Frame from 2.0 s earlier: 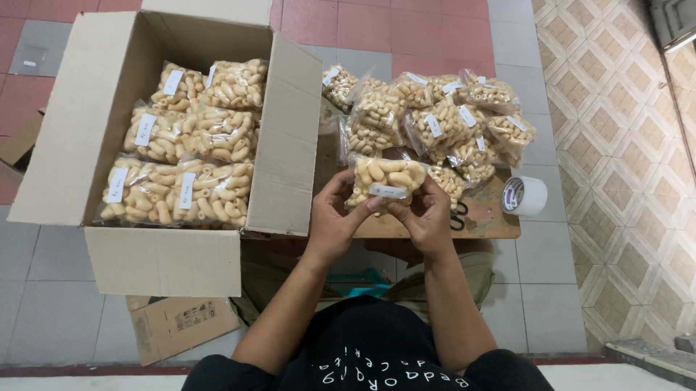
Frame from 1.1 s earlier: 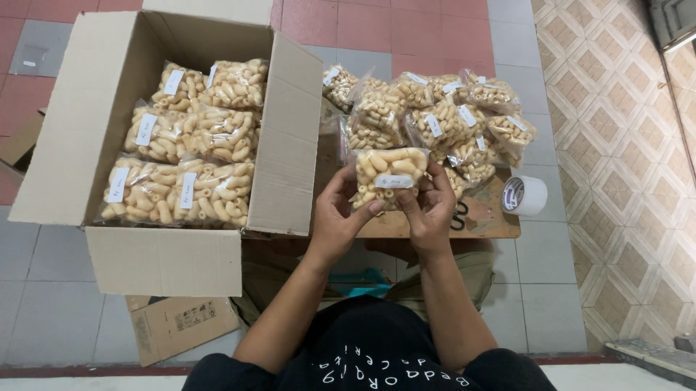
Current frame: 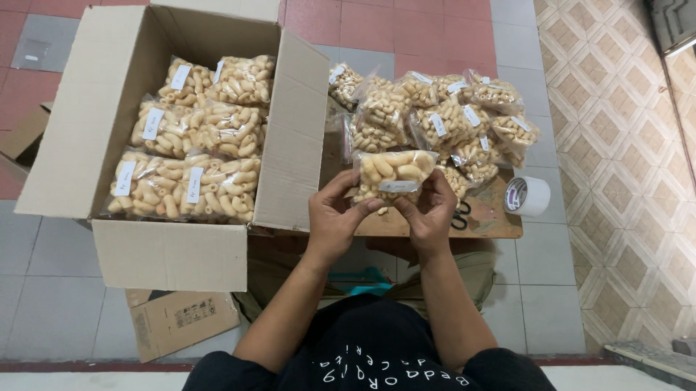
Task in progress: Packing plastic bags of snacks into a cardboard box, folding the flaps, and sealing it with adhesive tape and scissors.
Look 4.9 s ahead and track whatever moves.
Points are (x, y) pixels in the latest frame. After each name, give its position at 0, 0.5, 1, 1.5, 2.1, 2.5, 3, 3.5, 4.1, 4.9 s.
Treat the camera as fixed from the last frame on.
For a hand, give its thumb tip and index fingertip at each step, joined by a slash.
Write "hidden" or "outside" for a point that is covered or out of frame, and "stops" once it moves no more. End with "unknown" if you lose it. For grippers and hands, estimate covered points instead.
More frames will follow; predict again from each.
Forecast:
clear labeled bag of snacks: (394, 177) (389, 173) (374, 164) (312, 140) (172, 82) (164, 89) (166, 86) (174, 76) stops
left hand: (385, 199)/(374, 171) (387, 203)/(364, 188) (366, 197)/(333, 169) (294, 196)/(247, 163) (203, 162)/(171, 143) (200, 167)/(177, 149) (200, 165)/(183, 143) stops
right hand: (393, 199)/(412, 167) (397, 197)/(422, 165) (383, 185)/(406, 159) (323, 158)/(341, 131) (185, 91)/(189, 62) (157, 74)/(156, 62) (170, 106)/(154, 87) (182, 106)/(168, 84) (174, 98)/(168, 87) (179, 96)/(168, 86)

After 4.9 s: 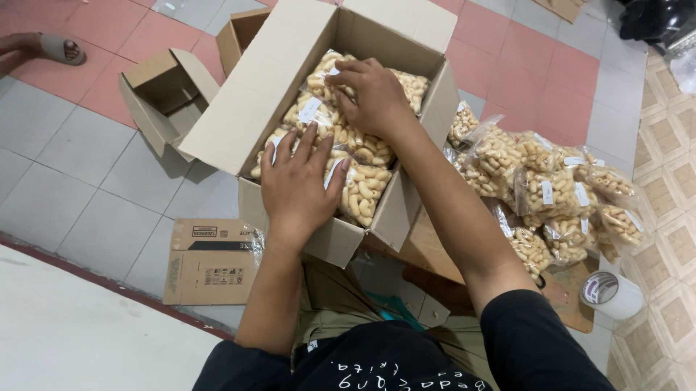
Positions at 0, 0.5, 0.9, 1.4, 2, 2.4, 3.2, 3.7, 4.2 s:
clear labeled bag of snacks: (328, 76) (335, 82) (443, 146) stops
large cardboard box with barcode and red print: (337, 130) (337, 130) (337, 130) (337, 130) (341, 128) (332, 131) (358, 153) (367, 160) (379, 172)
left hand: (346, 161)/(330, 136) (347, 162)/(332, 134) (333, 155)/(303, 119) (297, 171)/(248, 141) (310, 198)/(239, 169) (280, 194)/(221, 150) (283, 187)/(247, 122) (281, 183)/(250, 150) (255, 177)/(223, 165)
right hand: (336, 93)/(329, 81) (330, 112)/(332, 76) (355, 138)/(361, 94) (372, 158)/(382, 112) (384, 171)/(385, 131) (377, 173)/(398, 126) (466, 156)/(518, 137) (470, 181)/(502, 156) (486, 226)/(515, 196)

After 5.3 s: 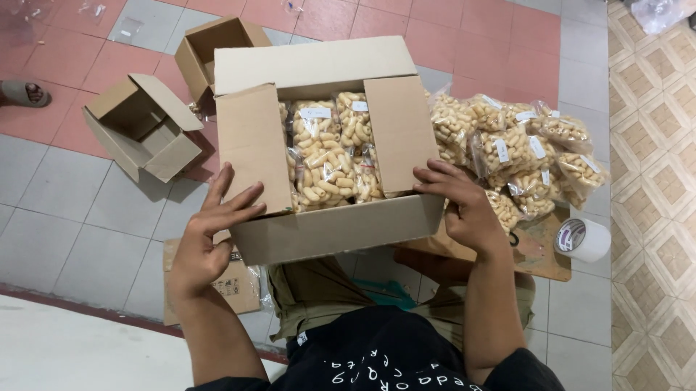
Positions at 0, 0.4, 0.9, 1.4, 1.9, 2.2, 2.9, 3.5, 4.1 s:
large cardboard box with barcode and red print: (324, 152) (325, 153) (329, 146) (326, 141) stops
left hand: (227, 250)/(265, 206) (224, 250)/(249, 196) (237, 188)/(205, 149) (247, 168)/(237, 137) (279, 128)/(241, 96) (275, 121)/(223, 87) (287, 140)/(225, 77) (286, 148)/(230, 77) (280, 134)/(179, 66)
right hand: (456, 196)/(414, 188) (437, 213)/(423, 180) (435, 172)/(488, 121) (403, 167)/(416, 130) (380, 137)/(387, 101) (370, 114)/(377, 82) (373, 117)/(380, 84) (375, 115)/(392, 77) (379, 109)/(415, 46)

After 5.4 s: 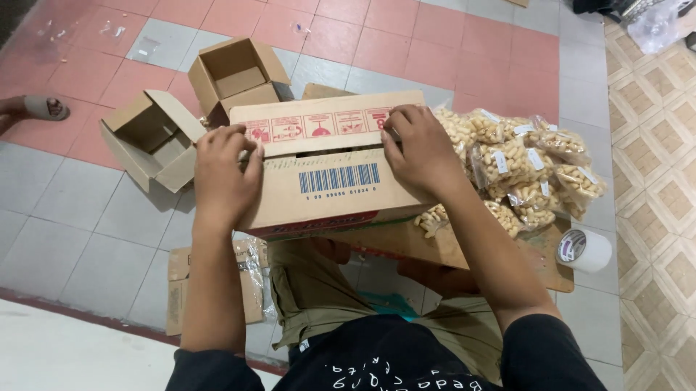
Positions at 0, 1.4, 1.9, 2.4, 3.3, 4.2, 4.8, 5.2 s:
large cardboard box with barcode and red print: (332, 163) (330, 161) (333, 161) (332, 160) (331, 162) (322, 166) (336, 180) (336, 180)
left hand: (259, 151)/(252, 152) (313, 169)/(284, 139) (348, 179)/(335, 145) (319, 170)/(296, 140) (346, 181)/(343, 143) (340, 173)/(333, 152) (365, 183)/(341, 147) (399, 187)/(374, 149)
right hand: (383, 140)/(388, 132) (369, 164)/(382, 130) (350, 172)/(353, 136) (373, 168)/(389, 128) (352, 177)/(349, 141) (385, 166)/(397, 140) (414, 195)/(427, 167) (419, 208)/(431, 172)

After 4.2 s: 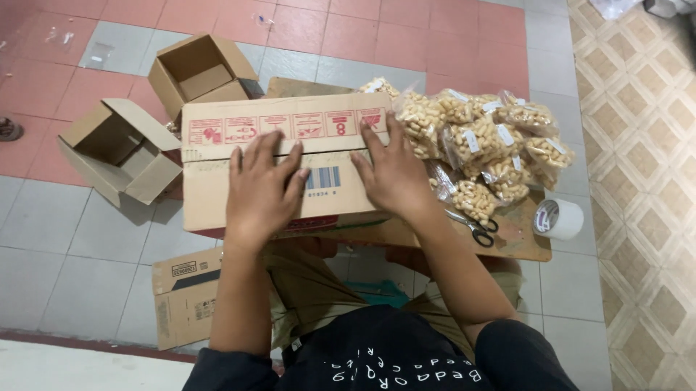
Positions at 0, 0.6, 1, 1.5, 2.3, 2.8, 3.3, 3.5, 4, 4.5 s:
large cardboard box with barcode and red print: (291, 163) (313, 175) stops
left hand: (307, 169)/(298, 148) (333, 177)/(306, 143) (369, 178)/(340, 141) (475, 208)/(475, 164) (557, 230)/(549, 212) (533, 216)/(529, 203) (527, 226)/(532, 213) (528, 235)/(529, 219) (530, 232)/(528, 223) (530, 234)/(528, 232)
right hand: (352, 157)/(363, 129) (385, 184)/(395, 154) (391, 197)/(400, 159) (485, 203)/(503, 174) (548, 230)/(591, 229) (547, 227)/(565, 231) (550, 229)/(567, 234) stops

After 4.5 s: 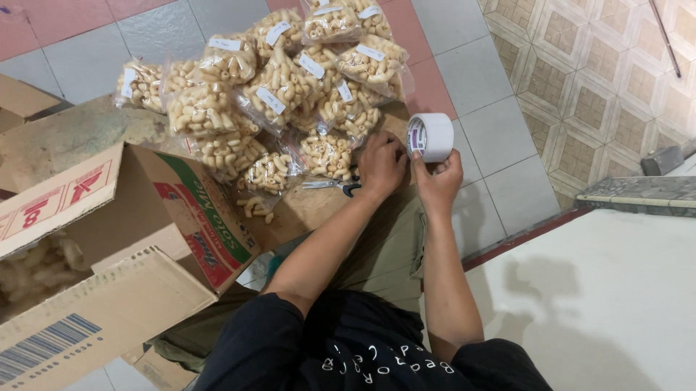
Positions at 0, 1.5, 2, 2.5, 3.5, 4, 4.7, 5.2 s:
large cardboard box with barcode and red print: (109, 269) (109, 269) (109, 269) (109, 269) (109, 269) (69, 288) (5, 344) (5, 344)
roll of clear adhesive tape: (431, 137) (449, 134) (423, 182) (251, 265) outside outside outside outside
left hand: (405, 157)/(402, 156) (406, 153)/(406, 143) (348, 192)/(352, 192) (156, 322)/(117, 326) outside outside outside outside
right hand: (414, 154)/(434, 148) (436, 153)/(452, 147) (419, 213)/(429, 199) (276, 322)/(266, 262) outside outside outside outside

